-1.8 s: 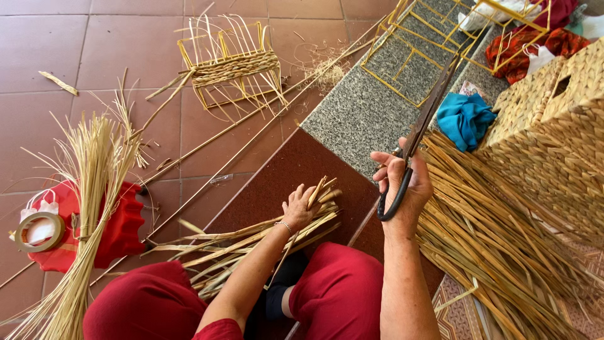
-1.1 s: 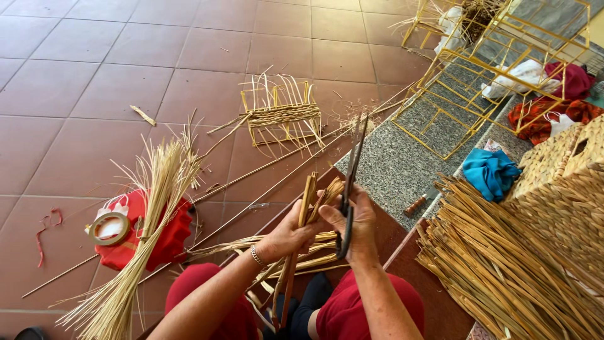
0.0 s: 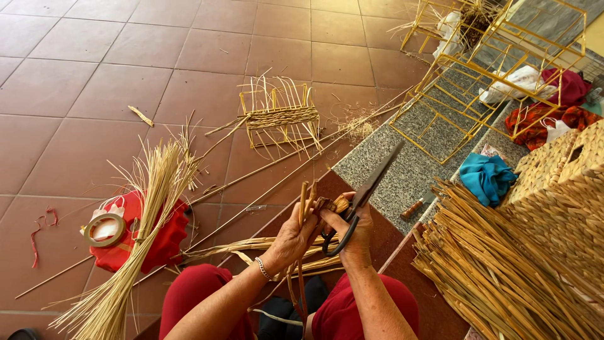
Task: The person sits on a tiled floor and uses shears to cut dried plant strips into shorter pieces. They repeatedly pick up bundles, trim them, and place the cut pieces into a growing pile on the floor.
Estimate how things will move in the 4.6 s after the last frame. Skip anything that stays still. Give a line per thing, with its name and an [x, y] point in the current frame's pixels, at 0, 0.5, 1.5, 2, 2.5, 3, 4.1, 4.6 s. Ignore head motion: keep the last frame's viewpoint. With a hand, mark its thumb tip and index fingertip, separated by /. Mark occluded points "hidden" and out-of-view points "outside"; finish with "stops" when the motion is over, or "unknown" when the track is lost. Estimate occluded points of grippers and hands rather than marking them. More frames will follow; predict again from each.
black-handled metal shears: [357, 206] [337, 210] [320, 217] [333, 213] [311, 225] stops
bundle of dried plant strips: [302, 236] [278, 229] [276, 233] [273, 230] [273, 231] [278, 231] stops
left hand: [316, 219]/[318, 203] [294, 201]/[298, 198] [292, 206]/[290, 203] [280, 196]/[285, 190] [286, 198]/[286, 196] [288, 198]/[296, 205] [280, 190]/[286, 190] [289, 199]/[290, 200]
right hand: [326, 211]/[342, 198] [339, 206]/[326, 196] [318, 219]/[312, 208] [339, 210]/[321, 211] [313, 227]/[306, 215] [317, 220]/[304, 227] [307, 230]/[302, 218] [310, 227]/[303, 218]

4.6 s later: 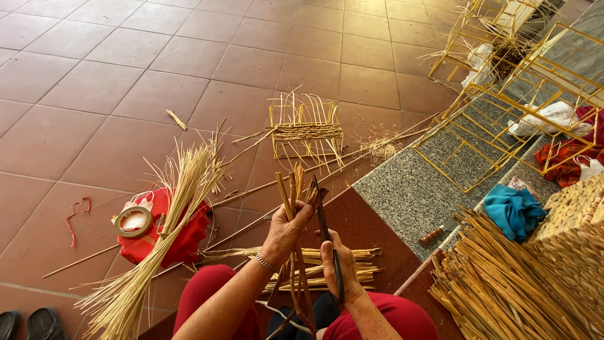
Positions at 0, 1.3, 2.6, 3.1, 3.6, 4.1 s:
black-handled metal shears: [327, 238] [334, 238] [350, 230] [342, 235] [344, 246] [364, 235]
bundle of dried plant strips: [294, 236] [296, 239] [292, 240] [290, 241] [288, 247] [243, 195]
left hand: [308, 210]/[308, 211] [309, 209]/[322, 218] [322, 234]/[320, 202] [316, 228]/[318, 216] [315, 231]/[309, 222] [273, 142]/[262, 145]
right hand: [327, 239]/[319, 230] [334, 240]/[327, 232] [349, 231]/[338, 229] [327, 249]/[337, 207] [326, 252]/[342, 205] [355, 246]/[364, 224]

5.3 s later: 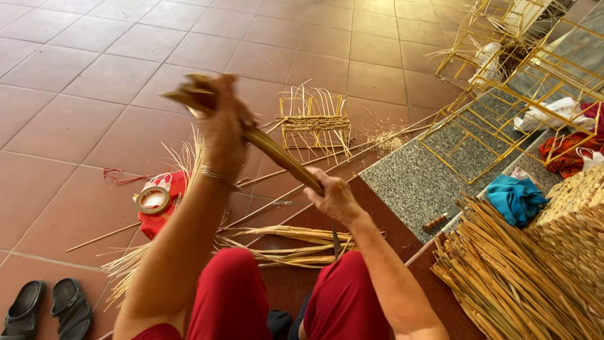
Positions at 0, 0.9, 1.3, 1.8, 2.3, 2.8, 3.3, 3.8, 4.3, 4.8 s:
black-handled metal shears: [336, 246] [336, 246] [336, 246] [338, 249] [341, 247] [376, 192] [361, 193] [346, 200] [353, 201] [353, 203]
bundle of dried plant strips: [260, 140] [315, 202] [300, 193] [284, 186] [273, 184] [271, 187] [266, 191] [266, 194] stops
left hand: [224, 79]/[236, 81] [313, 214]/[307, 170] [308, 186]/[309, 189] [293, 174]/[293, 183] [279, 174]/[281, 182] [280, 177]/[282, 184] [279, 182]/[280, 185] [281, 186]/[281, 189] [286, 192]/[288, 194] [288, 192]/[288, 196]
right hand: [299, 188]/[302, 167] [311, 195]/[314, 195] [375, 198]/[388, 189] [333, 262]/[346, 256] [338, 247]/[351, 243] [380, 201]/[372, 188] [369, 196]/[354, 190] [350, 203]/[338, 201] [355, 205]/[349, 191] [354, 209]/[347, 196]

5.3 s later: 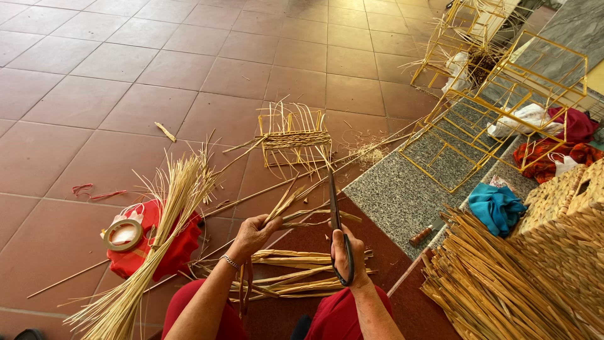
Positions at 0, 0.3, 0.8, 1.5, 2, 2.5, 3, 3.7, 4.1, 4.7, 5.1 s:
black-handled metal shears: [337, 229] [325, 235] [331, 229] [321, 239] [321, 237] [320, 237] [338, 230] [423, 230] [451, 228] [453, 222] [450, 223]
bundle of dried plant strips: [260, 229] [263, 231] [265, 229] [271, 225] [272, 223] [273, 226] [271, 225] [308, 160] [337, 153] [344, 214] [345, 220]
left hand: [279, 220]/[280, 228] [279, 215]/[281, 220] [282, 215]/[286, 215] [289, 219]/[287, 202] [291, 217]/[289, 213] [288, 214]/[290, 210] [287, 214]/[282, 218] [313, 162]/[304, 164] [338, 148]/[346, 157] [314, 211]/[315, 218] [329, 264]/[324, 255]
right hand: [337, 231]/[330, 222] [319, 244]/[326, 220] [328, 237]/[327, 220] [316, 245]/[321, 226] [321, 242]/[314, 229] [321, 243]/[318, 224] [350, 230]/[326, 223] [435, 238]/[412, 219] [459, 248]/[435, 224] [468, 244]/[443, 222] [458, 244]/[436, 221]

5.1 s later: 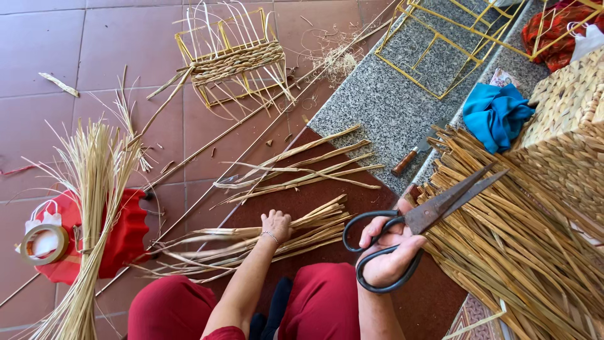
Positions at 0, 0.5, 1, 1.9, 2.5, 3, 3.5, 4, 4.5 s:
black-handled metal shears: [415, 221] [373, 219] [266, 251] [242, 249] [253, 230] [257, 226] [264, 233] [262, 235] [260, 239]
small bundle of dried plant strips: [281, 228] [271, 207] [204, 247] [183, 256] [199, 271] [204, 279] [207, 282] [189, 265] [189, 252]
left hand: [295, 229]/[289, 219] [276, 216]/[276, 209] [214, 244]/[216, 239] [197, 252]/[192, 235] [209, 274]/[213, 259] [210, 281]/[218, 269] [216, 294]/[221, 266] [203, 263]/[188, 236] [190, 256]/[190, 226]
right hand: [427, 242]/[401, 199] [374, 229]/[363, 196] [273, 258]/[257, 233] [236, 258]/[234, 237] [270, 235]/[244, 231] [273, 240]/[262, 246] [262, 242]/[257, 227] [246, 250]/[266, 215] [245, 253]/[264, 217]

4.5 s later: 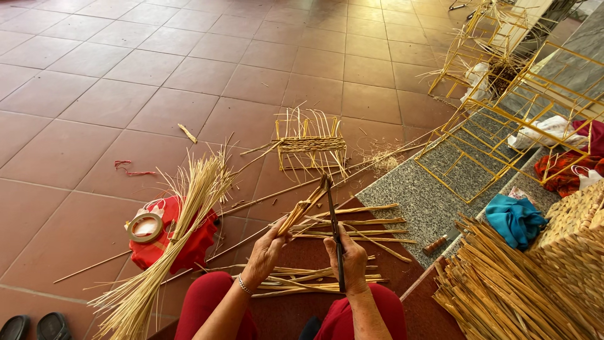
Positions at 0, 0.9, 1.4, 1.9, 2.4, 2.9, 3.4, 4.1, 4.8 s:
black-handled metal shears: [336, 234] [322, 238] [324, 239] [337, 233] [316, 247] [307, 246] [318, 242] [308, 243] [445, 265]
small bundle of dried plant strips: [280, 234] [282, 233] [282, 234] [253, 181] [178, 120] [109, 139] [91, 141] [73, 136] [317, 158]
left hand: [281, 237]/[286, 217] [297, 229]/[296, 228] [297, 231]/[297, 230] [261, 182]/[265, 179] [179, 100]/[186, 95] [71, 107]/[93, 111] [15, 112]/[41, 112] outside [310, 162]/[320, 151]
right hand: [326, 239]/[339, 221] [329, 245]/[317, 224] [326, 242]/[318, 233] [343, 231]/[328, 227] [328, 241]/[310, 247] [322, 240]/[299, 246] [330, 237]/[306, 244] [327, 236]/[294, 244] [475, 278]/[434, 249]

